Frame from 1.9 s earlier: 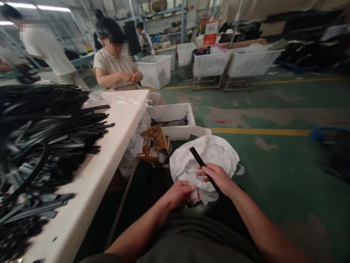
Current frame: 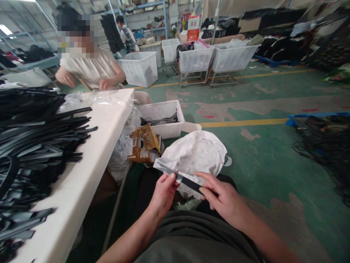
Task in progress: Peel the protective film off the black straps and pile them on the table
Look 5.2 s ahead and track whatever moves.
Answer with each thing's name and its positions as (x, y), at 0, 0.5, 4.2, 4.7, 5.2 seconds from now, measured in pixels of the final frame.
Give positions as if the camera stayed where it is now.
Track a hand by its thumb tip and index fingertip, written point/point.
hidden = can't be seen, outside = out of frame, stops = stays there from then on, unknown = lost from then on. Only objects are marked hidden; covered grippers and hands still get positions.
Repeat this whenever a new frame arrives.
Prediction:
black strap: (194, 186) (181, 180) hidden hidden hidden
black strap: hidden hidden outside (207, 170) (219, 214)
clear plastic film sleeve: (166, 169) (159, 167) hidden hidden hidden
left hand: (176, 174)/(175, 179) (176, 179)/(178, 181) outside (197, 148)/(199, 144) (177, 171)/(183, 170)
right hand: (200, 187)/(192, 176) (190, 186)/(180, 172) unknown

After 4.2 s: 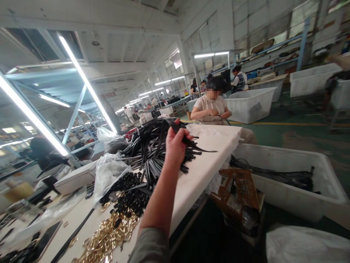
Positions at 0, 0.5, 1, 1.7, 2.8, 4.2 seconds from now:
black strap: (174, 127) hidden hidden outside hidden outside
left hand: (183, 128)/(180, 122) outside outside outside outside outside

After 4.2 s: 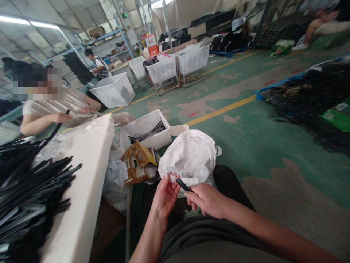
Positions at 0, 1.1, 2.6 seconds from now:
black strap: (189, 191) (173, 195) (176, 199)
clear plastic film sleeve: (172, 178) (130, 185) (160, 198)
left hand: (169, 174)/(171, 175) (130, 190)/(132, 188) (165, 199)/(168, 200)
right hand: (185, 193)/(190, 204) (188, 198)/(196, 206) (177, 200)/(169, 190)

